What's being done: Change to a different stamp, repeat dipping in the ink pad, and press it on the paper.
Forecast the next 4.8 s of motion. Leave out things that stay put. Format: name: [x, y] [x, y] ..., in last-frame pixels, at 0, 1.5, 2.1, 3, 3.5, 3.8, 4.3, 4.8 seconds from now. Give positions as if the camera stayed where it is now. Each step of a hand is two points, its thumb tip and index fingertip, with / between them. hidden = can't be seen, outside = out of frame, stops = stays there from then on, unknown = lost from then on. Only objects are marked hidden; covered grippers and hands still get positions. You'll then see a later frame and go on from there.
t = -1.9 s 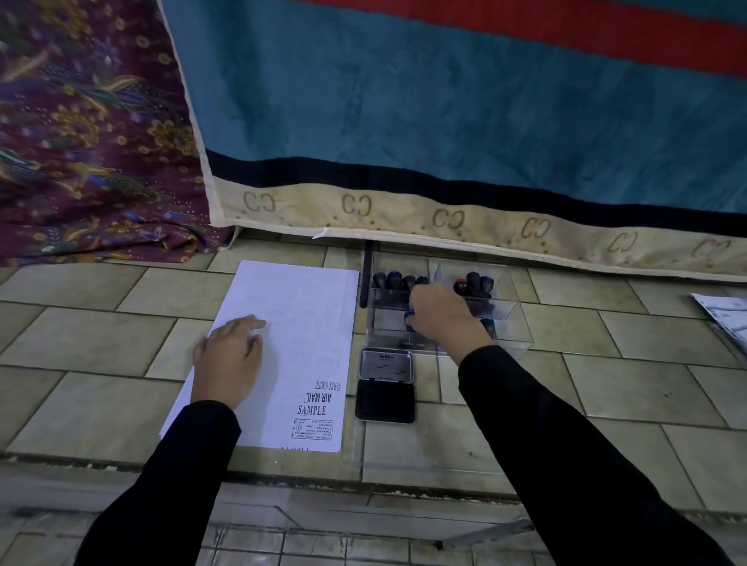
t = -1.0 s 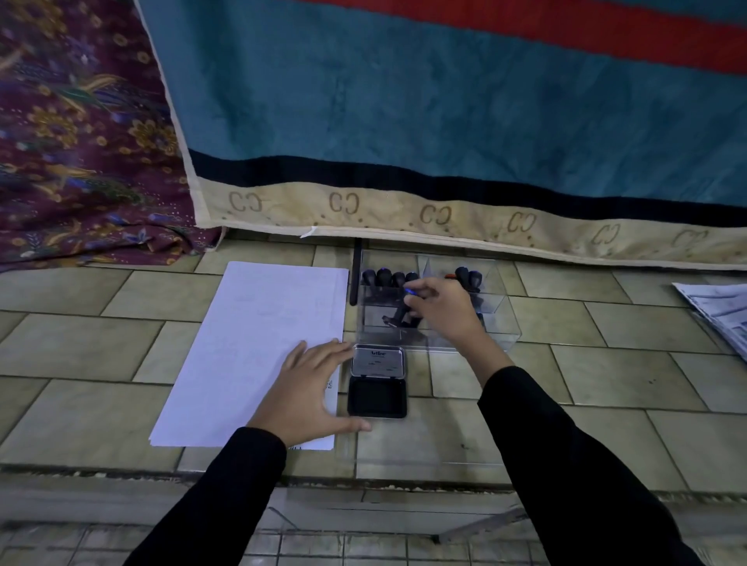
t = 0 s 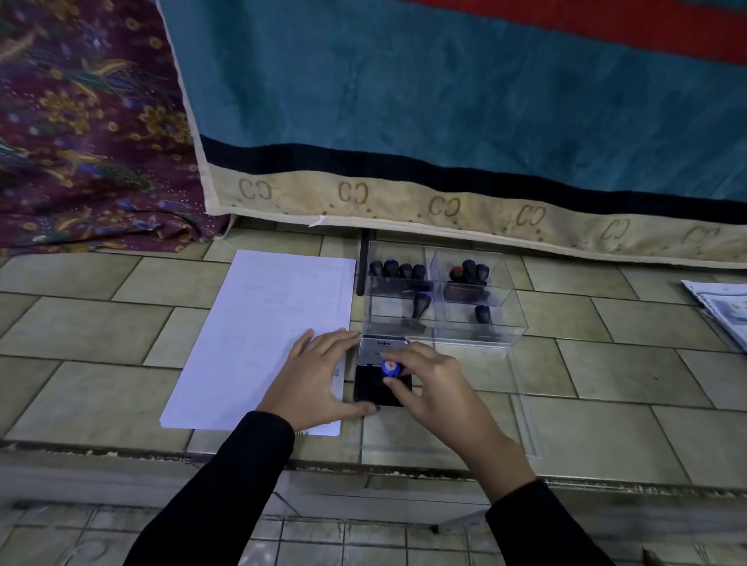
blue-topped FRAGILE stamp: [391, 376] [331, 346] [323, 356] [378, 297] [469, 298] [458, 307] hidden hidden
left hand: [379, 406]/[363, 329] [279, 336]/[286, 318] [280, 336]/[285, 317] [279, 338]/[286, 319] [279, 338]/[285, 319] [279, 338]/[286, 318] [277, 336]/[284, 315] [266, 321]/[277, 301]
right hand: [385, 381]/[377, 353] [326, 341]/[325, 323] [323, 354]/[320, 340] [372, 301]/[379, 278] [468, 299]/[473, 285] [463, 303]/[460, 300] [423, 292]/[427, 291] [404, 298]/[409, 282]

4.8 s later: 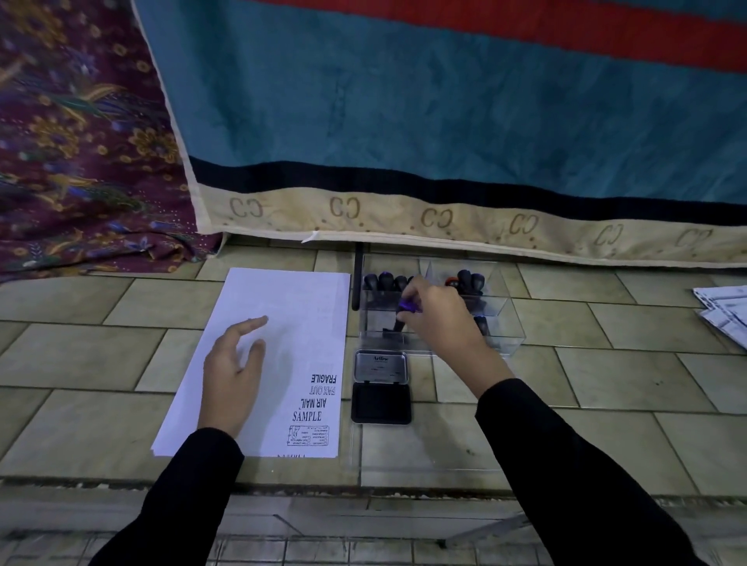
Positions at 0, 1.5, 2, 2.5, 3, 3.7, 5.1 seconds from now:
purple-topped SAMPLE stamp: [404, 314] [382, 393] [384, 387] [372, 368] [326, 352] [322, 355] [469, 302]
left hand: [260, 341]/[270, 320] [378, 424]/[361, 355] [377, 426]/[362, 355] [281, 344]/[284, 324] [285, 349]/[285, 330] stops
right hand: [399, 312]/[404, 295] [376, 391]/[372, 368] [376, 387]/[377, 365] [364, 367]/[363, 346] [320, 350]/[318, 329] [319, 351]/[317, 337] [479, 307]/[479, 296]

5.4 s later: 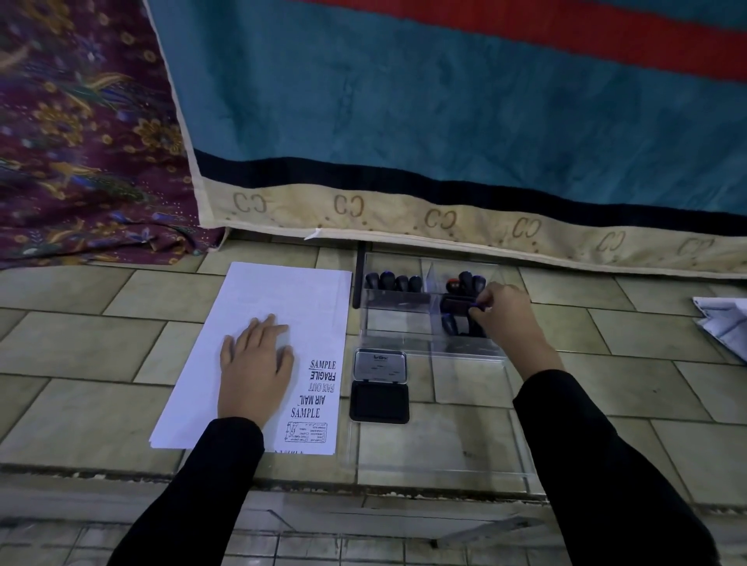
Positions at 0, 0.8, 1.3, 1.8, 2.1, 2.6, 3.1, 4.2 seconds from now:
purple-topped SAMPLE stamp: [388, 281] [387, 280] [386, 269] [397, 345] [385, 386] [382, 393] [384, 393] [326, 339]
left hand: [283, 346]/[285, 326] [283, 347]/[285, 325] [275, 342]/[282, 322] [259, 328]/[256, 307] [362, 398]/[350, 343] [378, 423]/[357, 345] [379, 426]/[358, 345] [249, 346]/[250, 327]
right hand: [472, 311]/[477, 307] [390, 276]/[396, 274] [383, 263]/[384, 254] [395, 347]/[391, 326] [380, 387]/[375, 365] [373, 394]/[373, 370] [374, 398]/[374, 380] [320, 339]/[320, 321]

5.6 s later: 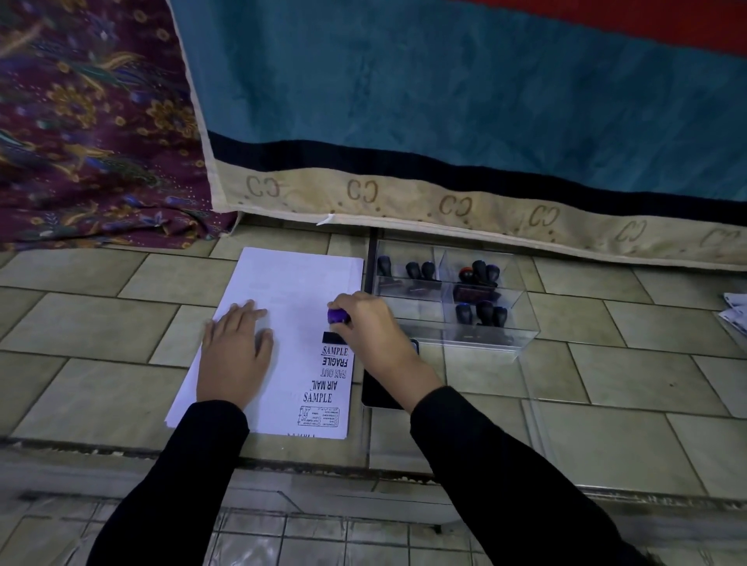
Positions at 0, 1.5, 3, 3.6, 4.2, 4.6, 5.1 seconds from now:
purple-topped SAMPLE stamp: [337, 324] [392, 309] stops
violet-topped small-text stamp: [384, 266] [385, 264] [394, 379] [394, 387] [363, 378] [279, 396] [278, 406]
left hand: [264, 331]/[262, 311] [264, 331]/[264, 313] [253, 329]/[266, 316] [217, 321]/[231, 307] [230, 340]/[236, 322] stops
right hand: [340, 318]/[334, 304] [391, 261]/[386, 258] [384, 378]/[388, 368] [387, 390]/[389, 380] [354, 381]/[355, 364] [273, 394]/[274, 373] [270, 405]/[272, 386]

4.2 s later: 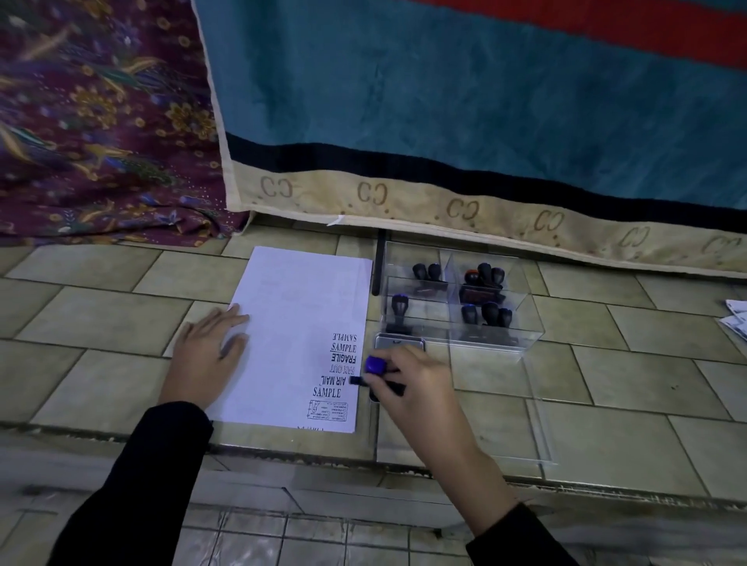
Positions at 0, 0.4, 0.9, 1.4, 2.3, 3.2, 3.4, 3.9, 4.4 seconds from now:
violet-topped small-text stamp: [372, 372] [289, 389] [288, 399] [281, 407] [450, 276] [429, 310] stops
left hand: [242, 335]/[248, 318] [240, 337]/[248, 317] [240, 336]/[248, 319] [239, 338]/[248, 320] [240, 340]/[249, 320] [242, 338]/[250, 320] [242, 337]/[250, 321] [234, 327]/[242, 305] [243, 316]/[248, 301]
right hand: [364, 375]/[365, 358] [285, 386]/[286, 366] [282, 397]/[283, 379] [289, 397]/[289, 399] [452, 275]/[459, 262] [437, 264]/[430, 273] [433, 262]/[422, 259] [426, 263]/[426, 256] [424, 262]/[432, 245]

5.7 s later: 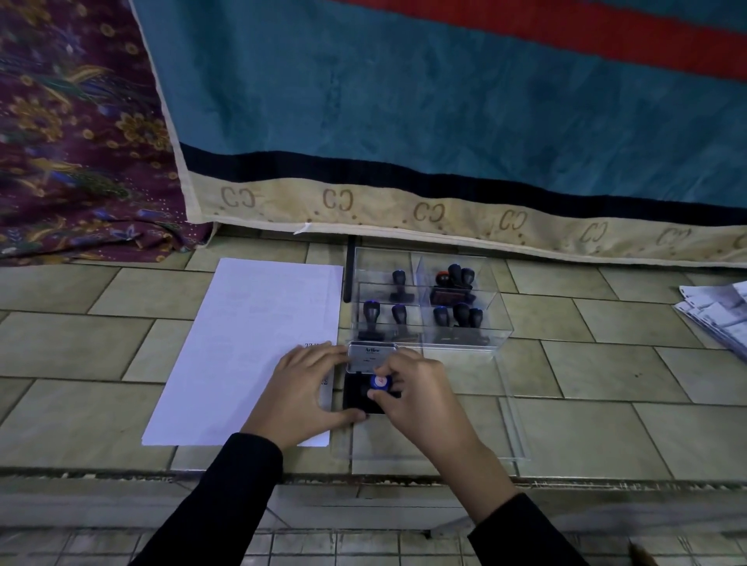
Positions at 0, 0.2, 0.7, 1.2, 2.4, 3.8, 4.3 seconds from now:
blue-topped AMENDED stamp: [378, 387] [379, 388] [334, 369] [260, 401] [252, 411] [387, 312] [387, 312]
left hand: [368, 414]/[355, 353] [366, 409]/[355, 350] [223, 348]/[216, 332] [220, 353]/[216, 333] stops
right hand: [370, 388]/[375, 379] [370, 387]/[377, 378] [331, 371]/[330, 349] [255, 399]/[258, 384] [257, 405]/[260, 404] [412, 267]/[406, 270] [410, 267]/[401, 264]

